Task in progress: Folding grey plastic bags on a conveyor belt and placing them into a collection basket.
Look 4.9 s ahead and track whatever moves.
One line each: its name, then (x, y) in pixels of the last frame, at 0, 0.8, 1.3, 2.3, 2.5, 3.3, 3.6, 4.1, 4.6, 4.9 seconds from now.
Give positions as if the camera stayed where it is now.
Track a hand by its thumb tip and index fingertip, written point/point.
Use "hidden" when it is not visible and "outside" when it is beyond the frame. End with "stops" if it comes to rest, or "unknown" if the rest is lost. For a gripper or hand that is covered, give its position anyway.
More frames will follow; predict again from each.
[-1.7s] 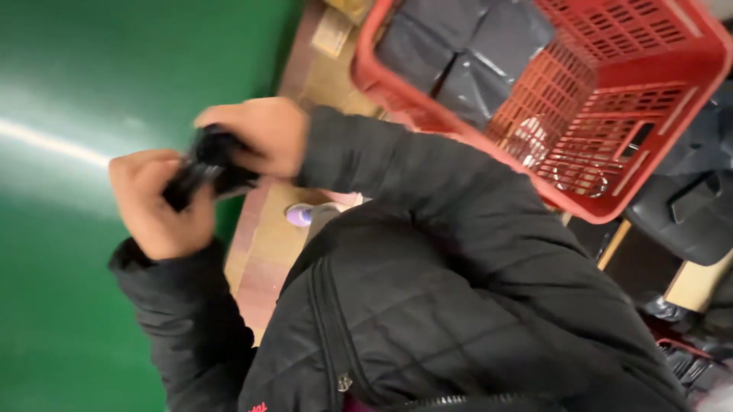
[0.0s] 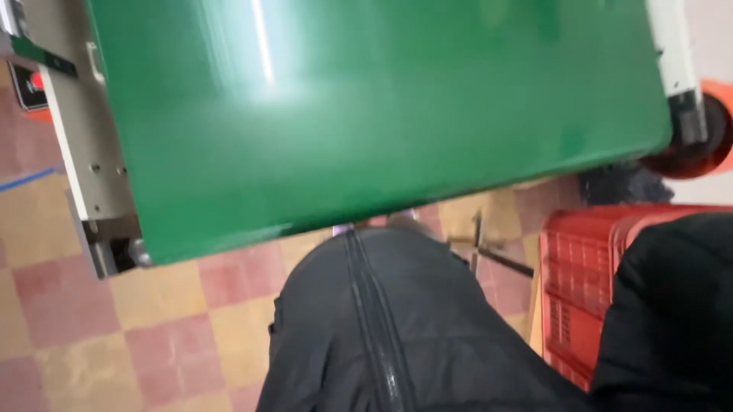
grey plastic bag: hidden (532, 51) (532, 51) (488, 52) (489, 39) (468, 30) (474, 29) (476, 70) (489, 74) (513, 90)
left hand: (227, 229)/(211, 226) (290, 205)/(262, 153) (435, 250)/(441, 155) (481, 150)/(476, 150) (446, 67)/(439, 74) (469, 23)/outside (456, 15)/outside (424, 82)/(401, 48) (455, 135)/(450, 125) (479, 68)/(472, 96)

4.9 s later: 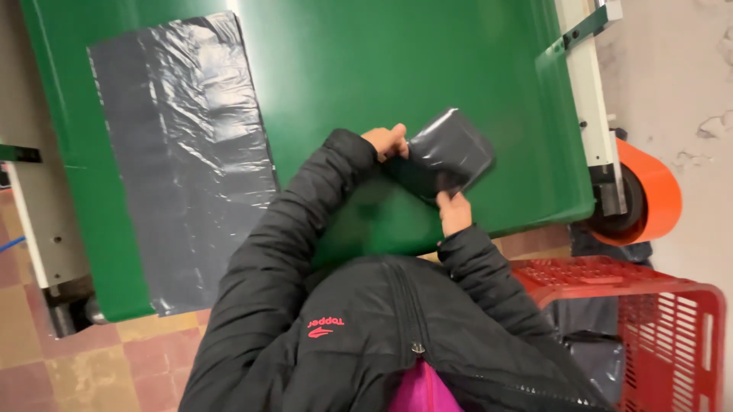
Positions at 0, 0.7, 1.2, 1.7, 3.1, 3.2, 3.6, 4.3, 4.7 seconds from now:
grey plastic bag: (444, 156) (436, 160) (432, 164) stops
grey plastic bag: (187, 160) (187, 160) (199, 180) (223, 212) (241, 182) (227, 196) (218, 217) (278, 202) (287, 205)
left hand: (406, 140)/(404, 162) (348, 251)/(336, 224) (192, 319)/(168, 298) (144, 295)/(142, 283) (169, 160)/(211, 150) (133, 183)/(187, 165) (147, 251)/(121, 231) (238, 204)/(250, 216) (252, 200)/(233, 195)
right hand: (435, 198)/(431, 200) (447, 183)/(477, 159) (273, 299)/(242, 285) (294, 257)/(290, 247) (224, 160)/(216, 153) (227, 192)/(216, 188) (257, 235)/(246, 235) (285, 247)/(282, 234) (298, 229)/(296, 221)

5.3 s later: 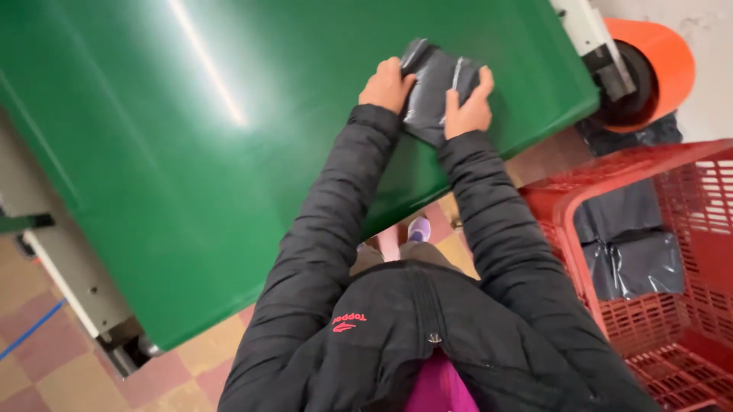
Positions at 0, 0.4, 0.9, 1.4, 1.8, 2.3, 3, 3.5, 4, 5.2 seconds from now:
grey plastic bag: (442, 101) (434, 92) (674, 194) (547, 227) hidden hidden hidden hidden hidden hidden
grey plastic bag: (436, 89) (433, 83) (680, 186) (549, 223) (567, 223) hidden hidden hidden hidden hidden
grey plastic bag: hidden hidden hidden hidden (371, 67) (415, 109) (368, 93) (363, 80) (361, 95) (410, 111)
left hand: (413, 74)/(394, 68) (416, 68)/(397, 57) (552, 192)/(558, 178) (476, 206)/(465, 221) (450, 216)/(438, 212) (411, 195)/(410, 179) (283, 79)/(294, 86) (292, 67)/(281, 70) (335, 98)/(354, 80) (374, 105)/(370, 117)
right hand: (450, 89)/(487, 63) (448, 84)/(484, 49) (712, 202)/outside (568, 238)/(570, 230) (569, 252)/(569, 268) (445, 221)/(447, 180) (410, 42)/(414, 29) (376, 7)/outside (378, 40)/(377, 29) (427, 139)/(424, 132)

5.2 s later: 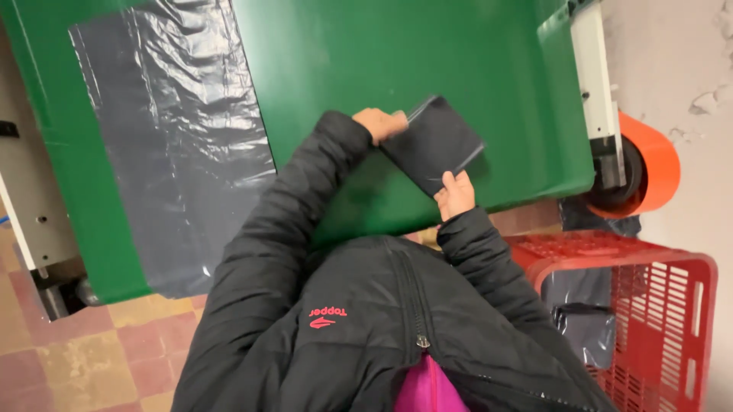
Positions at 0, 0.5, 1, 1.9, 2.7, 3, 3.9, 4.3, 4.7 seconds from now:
grey plastic bag: (433, 144) (427, 144) (421, 146) (421, 146) (421, 146) (421, 146) (421, 146) (421, 146) (428, 160)
grey plastic bag: (178, 143) (178, 143) (201, 157) (250, 138) (234, 158) (241, 174) (290, 169) (296, 174) (428, 146)
left hand: (403, 128)/(394, 137) (362, 168)/(345, 157) (209, 280)/(198, 260) (118, 119)/(122, 113) (162, 146)/(190, 129) (131, 203)/(127, 182) (226, 158)/(245, 180) (251, 166)/(232, 162) (387, 134)/(375, 128)
right hand: (441, 174)/(439, 167) (427, 177)/(440, 155) (288, 264)/(247, 256) (264, 80)/(267, 78) (224, 132)/(211, 127) (259, 193)/(247, 193) (295, 207)/(291, 194) (297, 206)/(295, 189) (432, 162)/(461, 151)

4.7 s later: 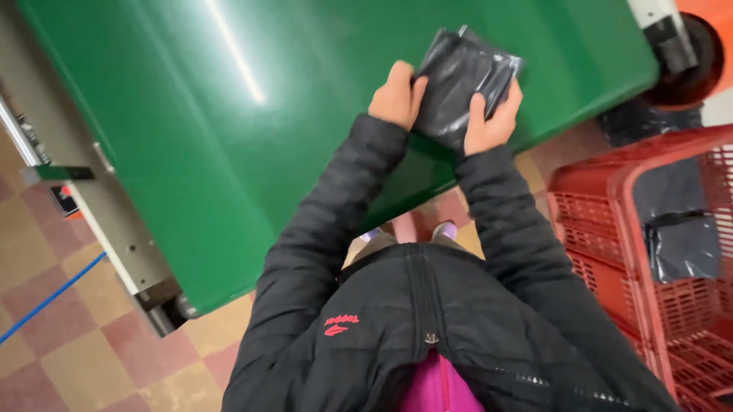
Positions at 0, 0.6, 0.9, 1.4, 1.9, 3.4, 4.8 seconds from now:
grey plastic bag: (470, 96) (473, 86) (504, 93) (715, 218) (588, 256) hidden hidden
grey plastic bag: (464, 86) (477, 76) (517, 85) (728, 212) (592, 252) hidden hidden
grey plastic bag: hidden hidden hidden hidden hidden outside (432, 32)
left hand: (424, 78)/(411, 76) (467, 60)/(446, 34) (495, 73)/(496, 55) (598, 184)/(589, 180) (482, 195)/(472, 211) (393, 226)/(379, 205) (356, 4)/(351, 5)
right hand: (476, 94)/(503, 74) (501, 77)/(524, 52) (537, 88)/(608, 36) outside (595, 277)/(590, 289) (500, 123)/(511, 119) outside

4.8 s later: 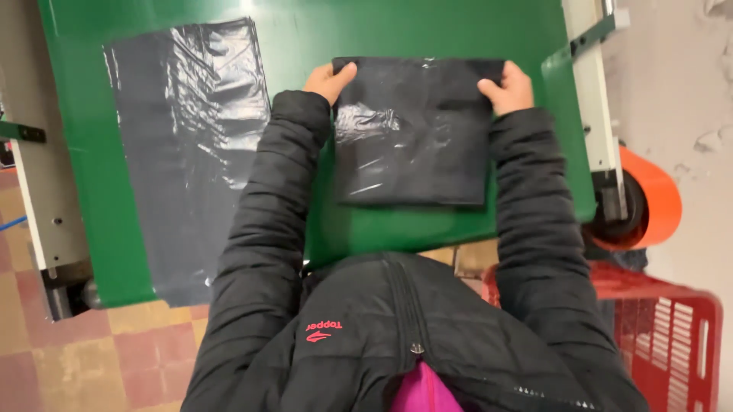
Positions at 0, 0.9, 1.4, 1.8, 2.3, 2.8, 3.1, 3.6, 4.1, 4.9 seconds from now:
grey plastic bag: (415, 132) (403, 146) (407, 183) (419, 186) (445, 179) (452, 170) (433, 174) (450, 170) stops
grey plastic bag: (189, 158) (189, 158) (189, 158) (189, 158) (189, 158) (189, 158) (189, 158) (173, 220) (150, 215) (242, 148)
left hand: (359, 80)/(355, 77) (357, 122)/(384, 118) (353, 201)/(343, 173) (388, 228)/(385, 221) (420, 167)/(405, 169) (414, 163)/(400, 158) (371, 211)/(362, 199) (204, 295)/(199, 281) (177, 310)/(163, 291) (166, 112)/(162, 108)
right hand: (481, 86)/(485, 68) (447, 119)/(447, 113) (443, 211)/(440, 204) (398, 232)/(390, 215) (453, 203)/(448, 190) (412, 179)/(416, 162) (395, 187)/(399, 151) (300, 287)/(267, 269) (267, 280)/(247, 266) (258, 76)/(262, 58)

